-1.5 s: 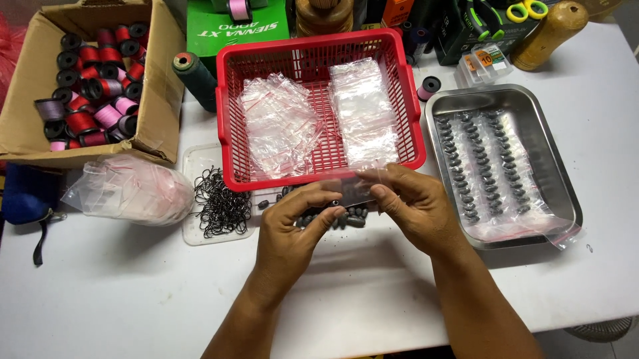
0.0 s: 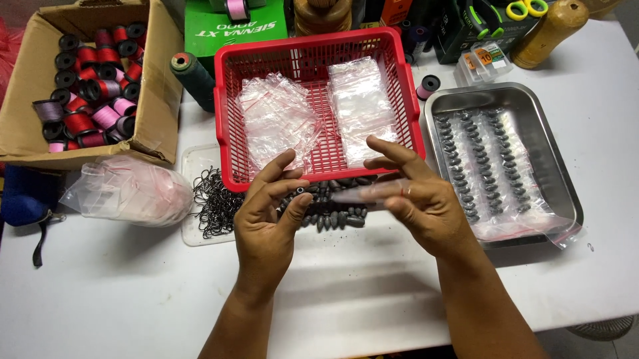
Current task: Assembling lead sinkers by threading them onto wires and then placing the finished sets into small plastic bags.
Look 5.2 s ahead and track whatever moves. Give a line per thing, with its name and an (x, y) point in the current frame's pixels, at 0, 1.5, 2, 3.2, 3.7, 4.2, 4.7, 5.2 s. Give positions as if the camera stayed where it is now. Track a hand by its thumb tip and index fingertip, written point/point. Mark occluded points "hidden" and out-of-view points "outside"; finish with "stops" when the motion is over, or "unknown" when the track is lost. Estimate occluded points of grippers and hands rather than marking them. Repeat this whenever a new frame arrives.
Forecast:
small clear zip bag: (369, 192) (365, 180) (373, 170) (459, 166) (371, 210) (328, 226) (327, 198) (334, 218)
oval lead sinker: (300, 190) (299, 188) (299, 188) (400, 243) (346, 248) (295, 252) (340, 284) (350, 309)
left hand: (308, 195)/(306, 184) (306, 195)/(304, 182) (308, 196)/(303, 183) (407, 303)/(393, 222) outside/(303, 257) (249, 285)/(194, 182) (314, 231)/(248, 165) (327, 225)/(333, 219)
right hand: (383, 198)/(364, 189) (378, 204)/(360, 187) (384, 190)/(363, 176) (466, 228)/(456, 140) (369, 303)/(370, 187) (308, 280)/(325, 216) (349, 290)/(314, 198) (355, 312)/(314, 255)

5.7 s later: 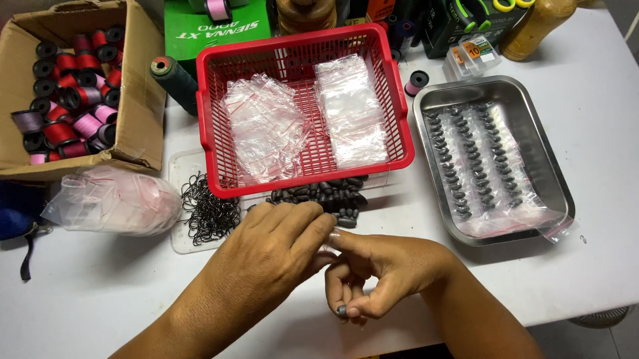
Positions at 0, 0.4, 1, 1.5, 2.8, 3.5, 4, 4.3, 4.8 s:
small clear zip bag: (329, 242) (274, 216) (322, 208) (324, 215) (325, 224) (329, 202) (323, 208) (331, 204) (327, 183)
oval lead sinker: (341, 311) (368, 271) (392, 165) (366, 147) (326, 244) hidden hidden hidden hidden
left hand: (333, 248)/(328, 227) (299, 234)/(288, 199) (293, 182)/(349, 184) (301, 189)/(351, 192) (305, 189)/(355, 194) (351, 212)/(355, 204) (351, 211)/(356, 211) (336, 213)/(342, 192) (324, 195)/(332, 194)
right hand: (349, 317)/(295, 240) (375, 276)/(334, 218) (395, 170)/(393, 156) (373, 160)/(366, 140) (324, 210)/(324, 201) (335, 204)/(334, 195) (320, 220)/(330, 210) (331, 210)/(343, 208) (337, 196)/(332, 188)

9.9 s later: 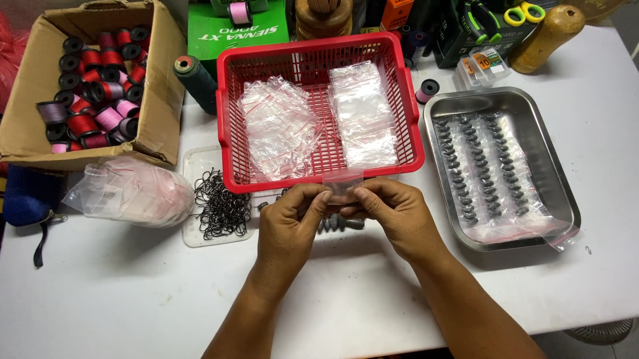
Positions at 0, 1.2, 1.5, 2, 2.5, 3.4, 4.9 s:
small clear zip bag: (342, 187) (339, 197) (341, 195) (342, 202) (344, 202) stops
left hand: (328, 193)/(335, 192) (326, 190)/(334, 187) (330, 194)/(338, 191) (333, 199)/(336, 194) (337, 199)/(340, 196) (340, 201)/(344, 198) (331, 199)/(335, 192)

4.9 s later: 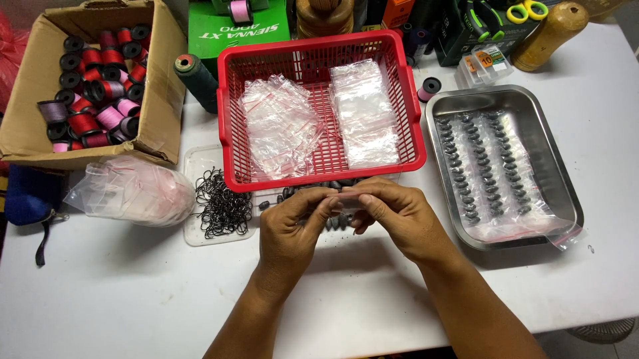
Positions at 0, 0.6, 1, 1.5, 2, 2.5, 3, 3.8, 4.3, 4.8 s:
small clear zip bag: (348, 201) (346, 188) (340, 192) (348, 206) (354, 204) stops
left hand: (332, 199)/(336, 192) (356, 209)/(349, 190) (335, 200)/(331, 194) (344, 204)/(346, 199) (347, 204)/(351, 198) (346, 206)/(349, 201) (345, 207)/(347, 204) (336, 204)/(342, 200) stops
right hand: (361, 195)/(344, 191) (361, 196)/(353, 184) (361, 207)/(338, 197) (346, 210)/(349, 190) (353, 204)/(351, 197) (353, 208)/(352, 200) (353, 208)/(353, 206) (360, 204)/(350, 197) (365, 199)/(350, 197) (364, 199)/(352, 199)

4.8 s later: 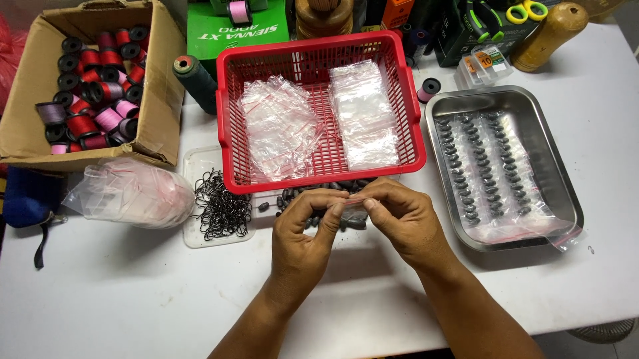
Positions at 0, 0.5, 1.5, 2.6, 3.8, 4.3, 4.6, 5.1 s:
small clear zip bag: (354, 208) (350, 210) (341, 213) (340, 207) (341, 206) (331, 212) (327, 216) (338, 215)
oval lead sinker: (354, 216) (352, 217) (348, 219) (337, 209) (335, 209) (337, 215) (338, 218) (340, 224)
left hand: (340, 206)/(344, 203) (339, 206)/(343, 204) (278, 103)/(280, 101) unknown
right hand: (364, 200)/(353, 200) (361, 205)/(351, 197) (360, 208)/(347, 202) (355, 211)/(345, 203) (358, 210)/(347, 202) (347, 214)/(337, 206) (335, 216)/(327, 210) (331, 126)/(345, 119)

